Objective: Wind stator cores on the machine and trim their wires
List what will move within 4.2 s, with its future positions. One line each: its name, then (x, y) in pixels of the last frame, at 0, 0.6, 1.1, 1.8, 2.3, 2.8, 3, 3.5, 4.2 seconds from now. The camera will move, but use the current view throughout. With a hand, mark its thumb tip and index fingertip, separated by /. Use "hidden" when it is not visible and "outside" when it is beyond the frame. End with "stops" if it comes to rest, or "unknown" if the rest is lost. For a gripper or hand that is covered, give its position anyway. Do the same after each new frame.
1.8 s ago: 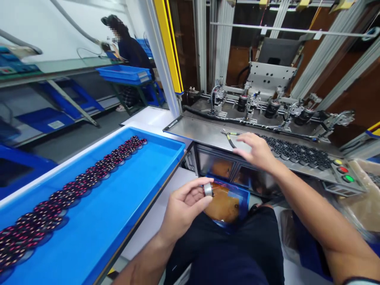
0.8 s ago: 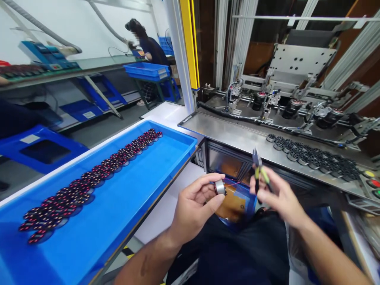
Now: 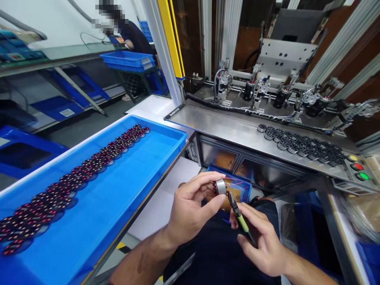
stator wound with red wire: (220, 187) (219, 189) (220, 193) (222, 197) (222, 196) (224, 196) (223, 195) (221, 196) (206, 194)
green and black wire cutters: (239, 216) (240, 217) (239, 216) (239, 215) (246, 211) (250, 227) (249, 227) (244, 223) (258, 209)
left hand: (224, 196)/(224, 177) (217, 194)/(222, 184) (219, 197)/(223, 186) (220, 206)/(226, 193) (223, 208)/(224, 194) (219, 202)/(226, 194) (217, 201)/(224, 193) (216, 203)/(219, 192) (196, 202)/(205, 171)
right hand: (240, 236)/(232, 204) (247, 236)/(237, 205) (244, 238)/(231, 205) (245, 234)/(232, 201) (249, 231)/(241, 198) (266, 261)/(257, 219) (265, 261)/(254, 218) (258, 256)/(240, 213) (260, 238)/(251, 204)

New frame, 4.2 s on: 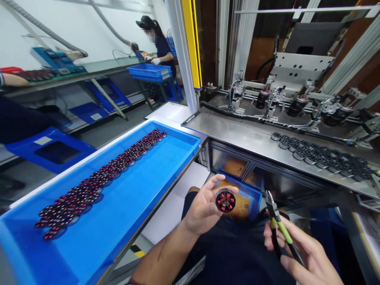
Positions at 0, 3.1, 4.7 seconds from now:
green and black wire cutters: (277, 221) hidden (345, 158)

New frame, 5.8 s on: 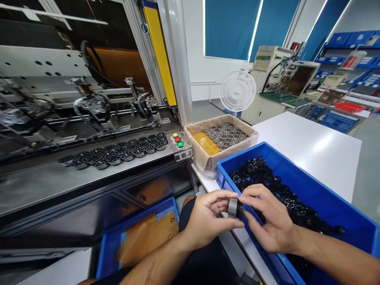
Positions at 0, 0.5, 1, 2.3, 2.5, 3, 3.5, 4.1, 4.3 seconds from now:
silver stator core: (233, 207) (225, 207) (223, 206) (220, 196) (218, 206) (208, 200) (216, 206) (222, 213) (222, 213)
black plastic end cap: (239, 209) (232, 209) (230, 209) (218, 202) (212, 209) (205, 201) (212, 206) (218, 213) (218, 213)
black plastic end cap: hidden hidden hidden hidden hidden hidden (234, 204) (229, 213) (228, 213)
left hand: (244, 234)/(237, 198) (237, 231)/(231, 197) (235, 231)/(230, 197) (220, 200)/(221, 189) (229, 214)/(227, 198) (220, 216)/(217, 190) (227, 228)/(224, 196) (234, 236)/(229, 200) (233, 236)/(230, 202)
right hand: (248, 211)/(239, 201) (237, 213)/(230, 203) (236, 214)/(230, 206) (258, 176)/(260, 174) (257, 186)/(260, 182) (250, 184)/(253, 182) (241, 200)/(235, 197) (237, 215)/(227, 208) (235, 218)/(229, 206)

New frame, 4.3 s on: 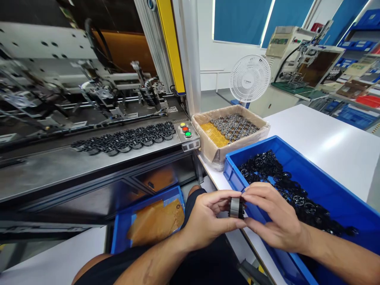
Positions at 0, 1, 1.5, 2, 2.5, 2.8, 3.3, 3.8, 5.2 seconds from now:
silver stator core: (235, 207) (236, 209) (235, 206) (139, 161) (70, 149) (68, 150) (65, 151) stops
silver stator core: hidden hidden hidden hidden hidden hidden hidden (226, 144) (233, 204)
left hand: (246, 231)/(243, 196) (248, 234)/(244, 199) (244, 221)/(244, 192) (140, 167)/(141, 157) (71, 152)/(73, 148) (101, 131)/(100, 117) (231, 138)/(230, 134) (228, 149)/(225, 142) (242, 226)/(239, 195)

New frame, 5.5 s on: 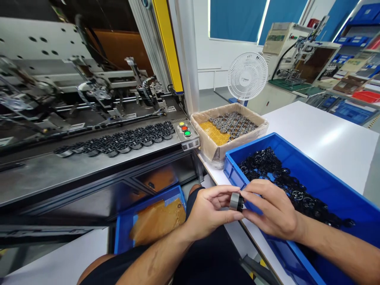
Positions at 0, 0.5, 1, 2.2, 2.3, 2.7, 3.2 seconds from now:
black plastic end cap: (240, 203) (241, 205) (235, 201) (230, 204) (228, 203) stops
left hand: (244, 222)/(240, 192) (243, 219)/(241, 190) (237, 204)/(240, 190) (245, 225)/(241, 194) (244, 224)/(240, 193) (242, 227)/(239, 194) (242, 228)/(239, 194)
right hand: (244, 210)/(240, 197) (245, 213)/(241, 198) (258, 164)/(255, 161) (247, 206)/(240, 200) (245, 210)/(238, 199) (243, 213)/(239, 204) (242, 212)/(238, 201)

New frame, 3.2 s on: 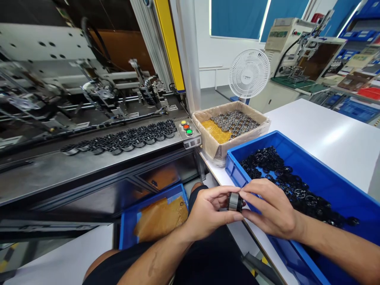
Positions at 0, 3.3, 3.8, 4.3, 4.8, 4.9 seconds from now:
silver stator core: (233, 201) (83, 154) stops
silver stator core: hidden hidden (209, 183) (238, 203) (233, 202) (233, 203)
black plastic end cap: hidden hidden (252, 189) (244, 206) (239, 205) (239, 204)
left hand: (244, 224)/(241, 191) (237, 126)/(235, 122) (215, 199)/(213, 174) (248, 226)/(244, 193) (245, 228)/(239, 194) (244, 229)/(239, 195)
right hand: (244, 209)/(240, 197) (263, 194)/(264, 200) (259, 187)/(254, 184) (254, 205)/(244, 199) (246, 209)/(239, 198) (245, 211)/(239, 199)

